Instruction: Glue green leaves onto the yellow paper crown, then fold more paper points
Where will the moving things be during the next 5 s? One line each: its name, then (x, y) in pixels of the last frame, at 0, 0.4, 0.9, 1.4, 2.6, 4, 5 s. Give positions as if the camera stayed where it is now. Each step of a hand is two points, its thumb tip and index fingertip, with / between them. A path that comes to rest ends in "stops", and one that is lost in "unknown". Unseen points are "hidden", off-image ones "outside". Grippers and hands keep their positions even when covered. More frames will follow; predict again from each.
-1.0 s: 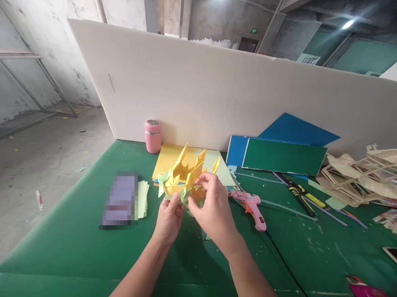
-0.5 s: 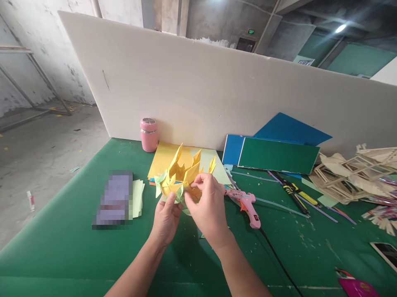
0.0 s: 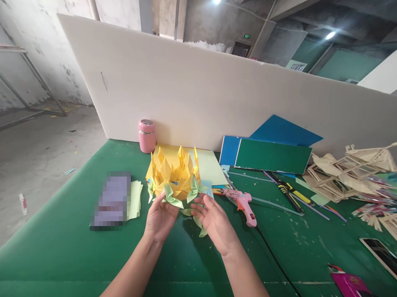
yellow paper crown: (176, 177) (177, 177) (182, 178) (182, 178) (182, 180) (185, 180) (190, 178)
left hand: (166, 190)/(164, 176) (168, 188)/(166, 175) (169, 189)/(167, 177) (169, 188)/(167, 177) (168, 188)/(164, 176) (167, 189)/(166, 180) (167, 193)/(174, 177)
right hand: (206, 193)/(203, 195) (192, 187)/(193, 176) (193, 188)/(194, 176) (192, 189)/(196, 174) (193, 191)/(198, 175) (198, 190)/(198, 175) (205, 188)/(202, 174)

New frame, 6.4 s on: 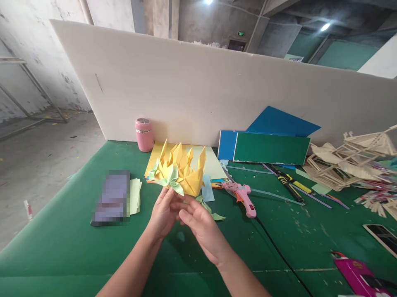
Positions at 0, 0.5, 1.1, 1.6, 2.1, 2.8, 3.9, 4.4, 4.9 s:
pink hot glue gun: (241, 192) (242, 192) (240, 190) (239, 189) (227, 199) (222, 205) (230, 202) stops
left hand: (176, 185)/(176, 180) (188, 195)/(173, 170) (186, 189)/(179, 179) (192, 191)/(187, 181) (194, 192)/(187, 181) (196, 195)/(186, 180) (195, 196)/(187, 184) (193, 194)/(182, 179) (193, 194)/(184, 179)
right hand: (180, 208)/(175, 194) (246, 194)/(252, 198) (244, 197)/(245, 198) (239, 199)/(232, 198) (226, 210)/(212, 212) (219, 214)/(211, 213) (223, 213)/(216, 210) (223, 212)/(215, 208) (224, 212)/(218, 214)

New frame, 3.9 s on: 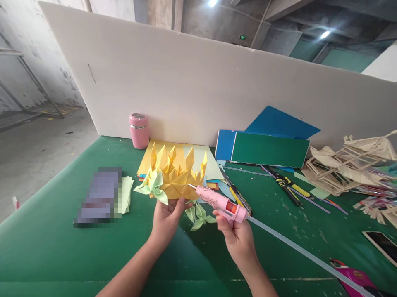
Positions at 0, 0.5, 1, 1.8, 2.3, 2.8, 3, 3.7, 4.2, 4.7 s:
yellow paper crown: (177, 175) (175, 173) (174, 173) (168, 171) (168, 171) (167, 171) (167, 171) (168, 172) stops
pink hot glue gun: (224, 205) (221, 203) (221, 206) (236, 193) (230, 203) stops
green folded paper leaf: (193, 210) (193, 210) (193, 210) (193, 210) (188, 208) (183, 213) (187, 219) (180, 218) (172, 198) (167, 195)
left hand: (188, 196)/(180, 183) (185, 194)/(175, 178) (185, 194)/(177, 179) (175, 189)/(168, 179) (175, 189)/(169, 182) (175, 190)/(169, 187) (176, 190)/(169, 186) (176, 189)/(171, 185) (185, 196)/(177, 182) (184, 194)/(177, 178)
right hand: (216, 216)/(210, 212) (216, 215)/(209, 210) (217, 215)/(212, 216) (234, 198)/(237, 207) (200, 207)/(192, 207) (194, 205)/(188, 216) (200, 205)/(192, 217) (189, 216)/(184, 218) (187, 182)/(190, 191) (184, 184)/(187, 189)

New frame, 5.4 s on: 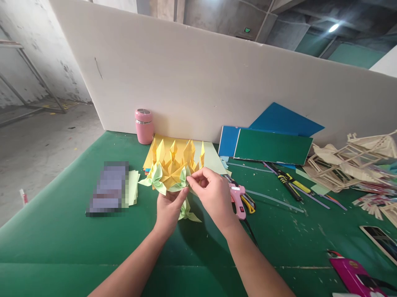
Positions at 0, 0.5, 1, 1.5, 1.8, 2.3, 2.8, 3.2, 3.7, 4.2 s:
left hand: (189, 187)/(183, 174) (188, 187)/(184, 176) (187, 185)/(181, 173) (188, 186)/(183, 176) (189, 188)/(185, 180) (189, 188)/(185, 179) (189, 188)/(184, 177) (189, 189)/(186, 180) stops
right hand: (190, 177)/(193, 184) (191, 179)/(195, 185) (189, 182)/(180, 181) (192, 182)/(179, 182) (193, 182)/(181, 184) (194, 183)/(181, 184) (193, 184)/(180, 185) stops

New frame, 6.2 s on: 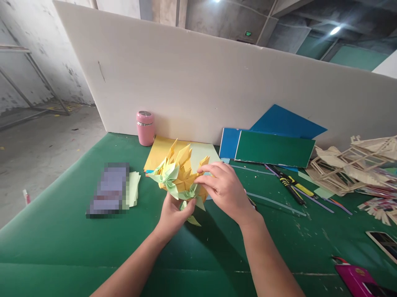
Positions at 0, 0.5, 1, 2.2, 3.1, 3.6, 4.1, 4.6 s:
pink hot glue gun: (239, 195) (239, 195) (239, 195) (239, 195) (239, 195) (237, 195) (265, 185) (235, 203)
green folded paper leaf: (190, 195) (191, 195) (191, 194) (182, 177) (159, 174) (159, 172) (151, 177) (162, 177)
left hand: (196, 199)/(189, 182) (196, 196)/(190, 179) (195, 197)/(190, 179) (192, 204)/(186, 176) (178, 180)/(179, 170) (176, 179)/(176, 169) (174, 178)/(174, 168) (186, 185)/(188, 174)
right hand: (203, 179)/(195, 184) (204, 179)/(198, 186) (201, 180)/(198, 185) (215, 171)/(208, 173) (245, 196)/(249, 211) (238, 208)/(239, 211) (246, 200)/(252, 196) (225, 214)/(216, 209)

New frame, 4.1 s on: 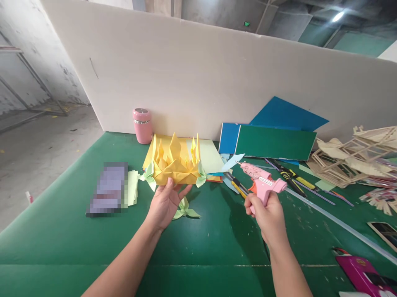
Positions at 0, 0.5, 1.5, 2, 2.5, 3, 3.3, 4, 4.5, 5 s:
yellow paper crown: (176, 163) (185, 166) (188, 168) (187, 168) (185, 165) (182, 164) (178, 163) stops
pink hot glue gun: (264, 180) (234, 200) (224, 202) (227, 201) (223, 202) (246, 191) (258, 183) (244, 195) stops
green folded paper leaf: (148, 176) (159, 175) (162, 177) (161, 176) (159, 175) (155, 177) (152, 176) stops
green folded paper leaf: (185, 210) (185, 210) (185, 210) (185, 210) (185, 210) (185, 210) (185, 210) (185, 210) (181, 210) (180, 224)
left hand: (172, 175)/(171, 165) (184, 183)/(186, 172) (188, 185)/(191, 175) (187, 184)/(190, 177) (185, 183)/(186, 178) (181, 180)/(180, 170) (179, 179)/(177, 172) (176, 177)/(175, 173) (177, 178)/(176, 179) (178, 179)/(177, 178)
right hand: (246, 196)/(251, 191) (224, 210)/(215, 206) (217, 210)/(217, 214) (219, 210)/(218, 211) (216, 210)/(216, 211) (237, 200)/(234, 201) (255, 186)/(254, 196) (223, 199)/(226, 207) (191, 215)/(180, 212) (193, 223)/(188, 230)

